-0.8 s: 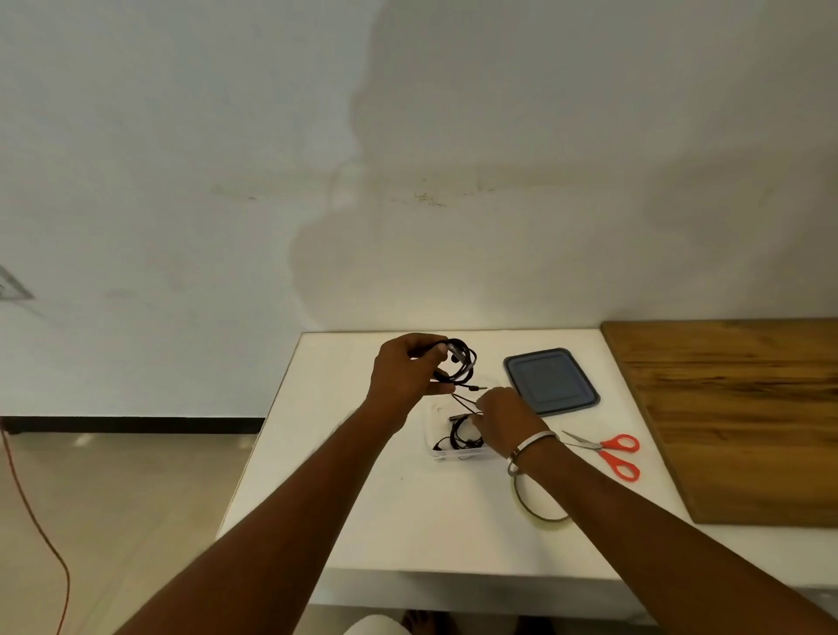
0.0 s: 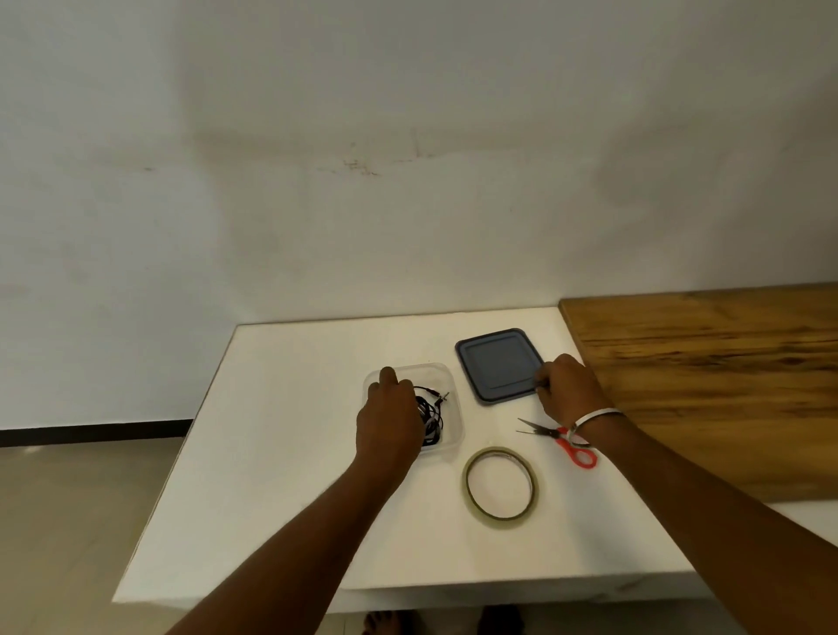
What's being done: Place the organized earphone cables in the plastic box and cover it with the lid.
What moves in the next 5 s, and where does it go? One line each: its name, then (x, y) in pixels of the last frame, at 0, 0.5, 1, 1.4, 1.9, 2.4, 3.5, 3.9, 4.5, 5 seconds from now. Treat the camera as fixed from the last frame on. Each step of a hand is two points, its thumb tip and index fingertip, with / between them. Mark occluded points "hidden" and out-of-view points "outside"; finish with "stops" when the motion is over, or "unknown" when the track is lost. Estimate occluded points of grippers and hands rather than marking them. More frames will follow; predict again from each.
clear plastic box: (418, 410) (418, 410) (414, 413) (414, 415) (415, 421) (417, 421) (417, 423) (418, 426) (418, 429) (422, 420)
grey square lid: (501, 364) (494, 363) (497, 346) (462, 348) (413, 410) (409, 412) (411, 412) (412, 415) (414, 418) (418, 408)
left hand: (403, 404)/(406, 406) (351, 392)/(347, 384) (356, 401)/(367, 407) (361, 403)/(368, 410) (375, 399)/(373, 409) (373, 402)/(377, 422) (372, 398)/(377, 404) (373, 405)/(368, 407) (373, 425)/(374, 405) (375, 412)/(375, 399)
right hand: (538, 387)/(536, 378) (515, 391)/(507, 379) (522, 335)/(523, 330) (517, 340)/(506, 350) (465, 392)/(465, 389) (453, 396)/(458, 379) (455, 385)/(463, 412) (452, 383)/(458, 405) (442, 383)/(462, 405) (456, 373)/(463, 399)

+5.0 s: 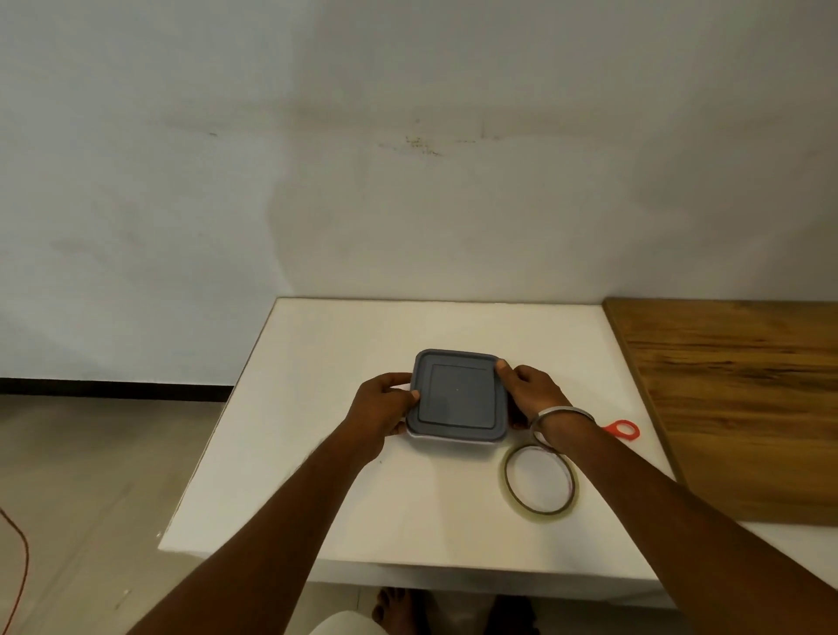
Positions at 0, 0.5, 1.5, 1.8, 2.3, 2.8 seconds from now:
clear plastic box: (458, 406) (523, 349) (577, 337) stops
grey square lid: (458, 394) (524, 338) (579, 323) stops
roll of clear tape: (540, 481) (540, 481) (543, 479) (547, 481) (587, 454) (590, 448)
red-handled scissors: (610, 433) (610, 433) (611, 434) (623, 443) (648, 448) (650, 448)
left hand: (414, 394)/(413, 381) (484, 362)/(472, 346) (548, 456)/(532, 432) (524, 444)/(523, 435) (555, 427)/(552, 413) (561, 416)/(552, 406)
right hand: (497, 362)/(501, 389) (569, 351)/(567, 339) (583, 448)/(587, 432) (603, 443)/(608, 436) (628, 440)/(637, 440) (631, 437)/(642, 436)

